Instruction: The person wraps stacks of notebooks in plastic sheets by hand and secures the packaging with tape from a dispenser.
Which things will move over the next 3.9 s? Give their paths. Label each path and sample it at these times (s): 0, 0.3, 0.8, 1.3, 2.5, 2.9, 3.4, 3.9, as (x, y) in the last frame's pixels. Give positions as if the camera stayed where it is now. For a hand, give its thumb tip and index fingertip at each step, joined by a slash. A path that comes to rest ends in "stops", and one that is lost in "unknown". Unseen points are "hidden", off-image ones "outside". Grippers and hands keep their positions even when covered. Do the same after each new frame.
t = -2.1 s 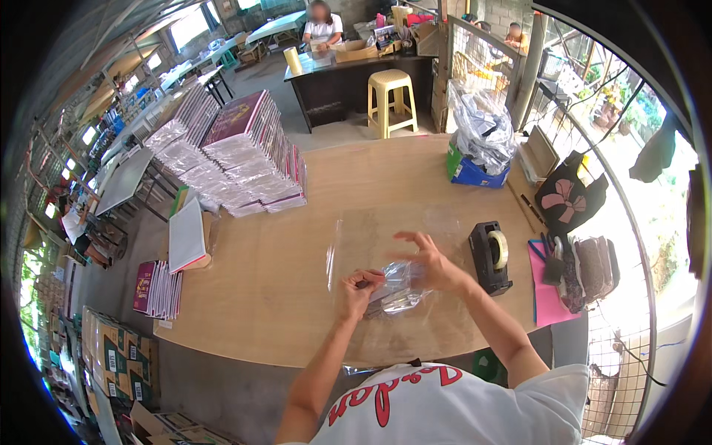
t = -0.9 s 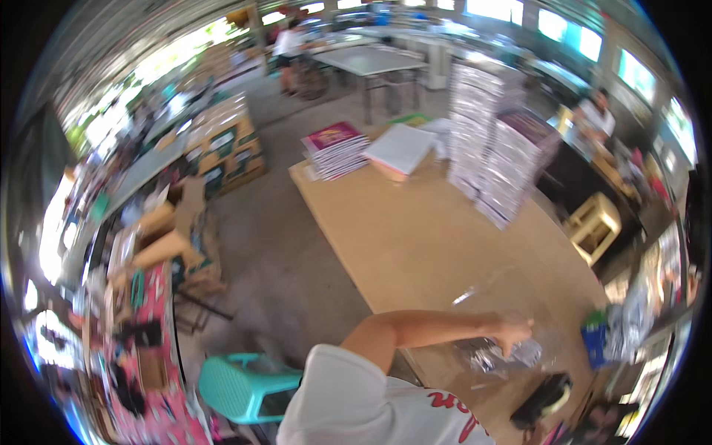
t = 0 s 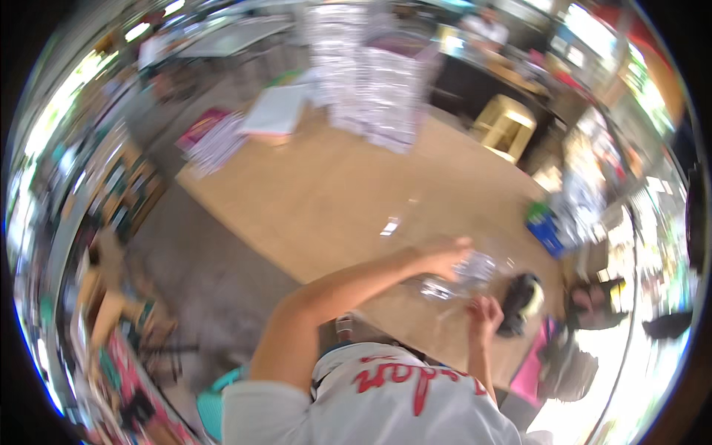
plastic-wrapped notebook bundle: (462, 274) (460, 270) (460, 269) (436, 261) (443, 271) (436, 268) (447, 270) (448, 272)
left hand: (451, 278)/(468, 253) (444, 276)/(462, 249) (462, 282)/(468, 247) (399, 274)/(392, 237) (429, 288)/(409, 244) (436, 286)/(401, 251) (440, 283)/(423, 256) (431, 305)/(443, 279)
right hand: (483, 299)/(479, 304) (454, 283)/(449, 293) (413, 308)/(411, 308) (459, 288)/(469, 268) (448, 303)/(484, 261) (462, 284)/(470, 264) (483, 317)/(485, 310) (495, 254)/(503, 238)

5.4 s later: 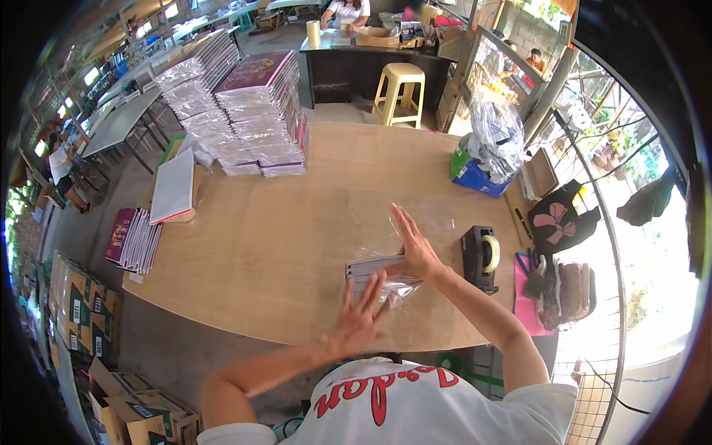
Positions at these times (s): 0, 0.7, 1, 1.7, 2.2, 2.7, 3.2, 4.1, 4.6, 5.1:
plastic-wrapped notebook bundle: (380, 277) (386, 279) (390, 273) (384, 272) (379, 278) (394, 267) (386, 274) (387, 267) stops
left hand: (379, 339)/(394, 297) (366, 317)/(383, 282) (363, 315)/(383, 279) (354, 318)/(376, 277) (354, 319)/(381, 278) (383, 294)/(399, 272) (374, 226)/(353, 181) (371, 271)/(356, 270) (370, 268)/(370, 260) (366, 272)/(367, 272)
right hand: (380, 271)/(393, 206) (382, 249)/(403, 206) (398, 307)/(403, 289) (486, 292)/(486, 299) (394, 263)/(409, 211) (417, 286)/(421, 242) (404, 285)/(408, 262) (398, 270)/(407, 265) (401, 262)/(392, 243) (395, 285)/(394, 280)

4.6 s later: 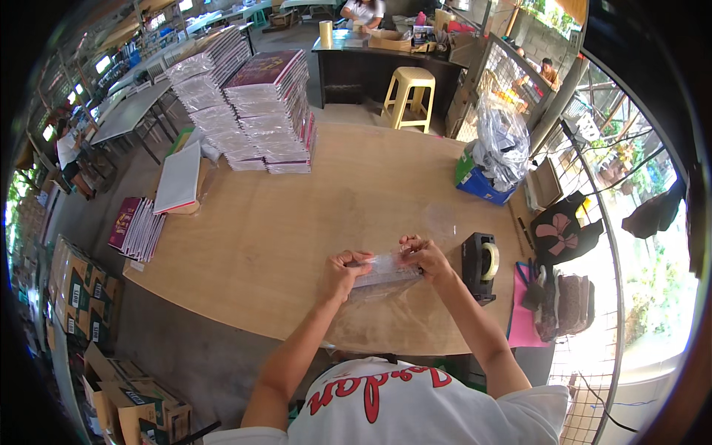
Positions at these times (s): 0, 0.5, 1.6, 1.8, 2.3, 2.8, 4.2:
plastic-wrapped notebook bundle: (384, 270) (388, 270) (398, 275) (393, 273) (397, 273) (399, 272) (276, 59)
left hand: (369, 268)/(369, 260) (365, 272)/(366, 272) (379, 292)/(387, 260) (375, 290)/(382, 257) (376, 291)/(384, 257) (389, 293)/(391, 258) (151, 204)/(151, 183)
right hand: (400, 265)/(393, 245) (392, 287)/(391, 281) (490, 289)/(490, 292) (488, 302)/(488, 305) (409, 302)/(407, 309) (399, 296)/(404, 297) (287, 56)/(310, 54)

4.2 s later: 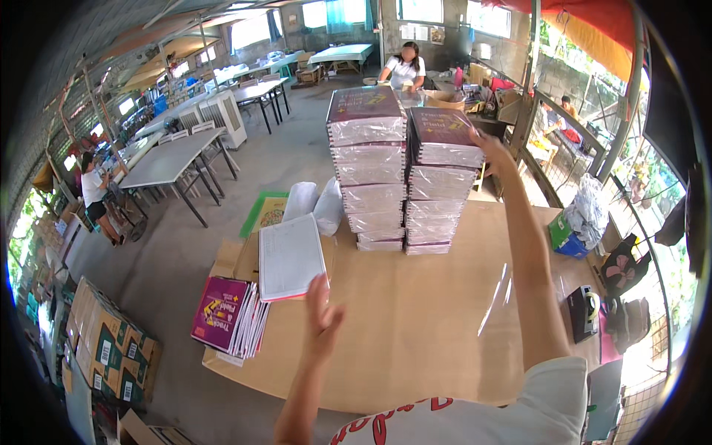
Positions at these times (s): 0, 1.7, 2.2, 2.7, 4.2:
stack of spiral notebooks: (224, 314) (236, 308) (234, 310) (365, 371) (562, 335)
left hand: (342, 313)/(318, 279) (228, 303)/(227, 305) (225, 310)/(231, 310) (357, 417)/(333, 374) (562, 351)/(544, 318)
right hand: (470, 138)/(477, 135) (246, 297)/(245, 306) (246, 309)/(245, 305) (392, 367)/(381, 359) (561, 356)/(564, 327)

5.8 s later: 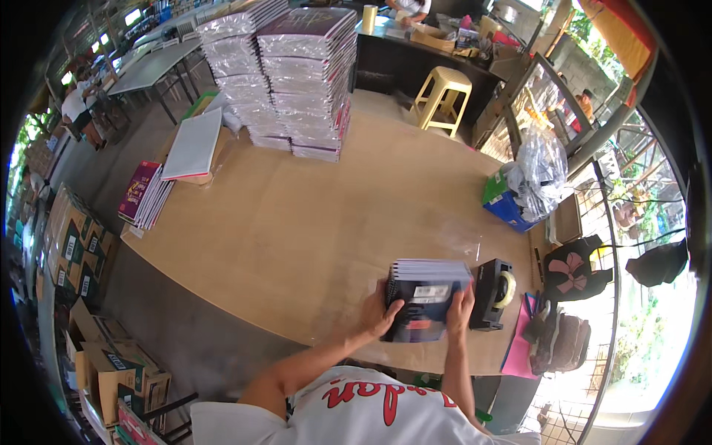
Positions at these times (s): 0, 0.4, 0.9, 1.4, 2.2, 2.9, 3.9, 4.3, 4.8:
stack of spiral notebooks: (425, 298) (410, 289) stops
clear plastic sheet: (400, 267) (400, 267) (400, 267) (395, 283) (396, 303) (385, 286) (408, 279) (419, 270) (416, 265)
left hand: (407, 303)/(392, 281) (384, 299)/(389, 300) (388, 297)/(390, 306) (392, 333)/(387, 323) (371, 341)/(370, 337) (381, 337)/(377, 332) (338, 236)/(339, 227) (408, 336)/(422, 310) (406, 337)/(420, 310)
right hand: (455, 288)/(457, 276) (400, 256)/(415, 256) (394, 257)/(410, 254) (417, 245)/(427, 240) (400, 353)/(406, 350) (403, 355)/(409, 348) (463, 300)/(465, 297) (464, 300)/(463, 295) (419, 243)/(423, 247)

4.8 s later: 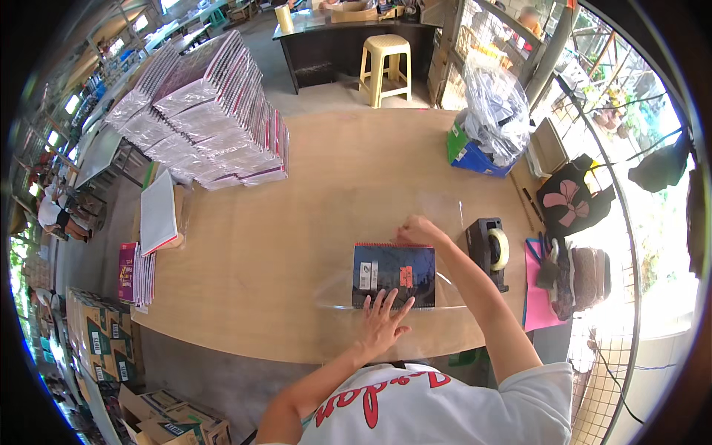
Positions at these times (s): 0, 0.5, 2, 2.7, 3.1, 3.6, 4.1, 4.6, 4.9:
clear plastic sheet: (395, 256) (392, 242) (395, 260) (402, 256) (395, 253) (393, 261) (399, 265) stops
left hand: (409, 329)/(413, 300) (410, 327)/(416, 300) (378, 267)/(382, 270) (382, 273)/(388, 273) (389, 274)/(386, 272) (388, 255)/(387, 266) (373, 262)/(381, 268) (401, 315)/(402, 292) (400, 326)/(405, 301)
right hand: (396, 228)/(404, 229) (410, 200)/(410, 197) (392, 256)/(392, 232) (433, 296)/(430, 262) (401, 237)/(409, 207) (406, 286)/(401, 283) (436, 308)/(440, 284) (405, 284)/(398, 268) (405, 286)/(396, 275)

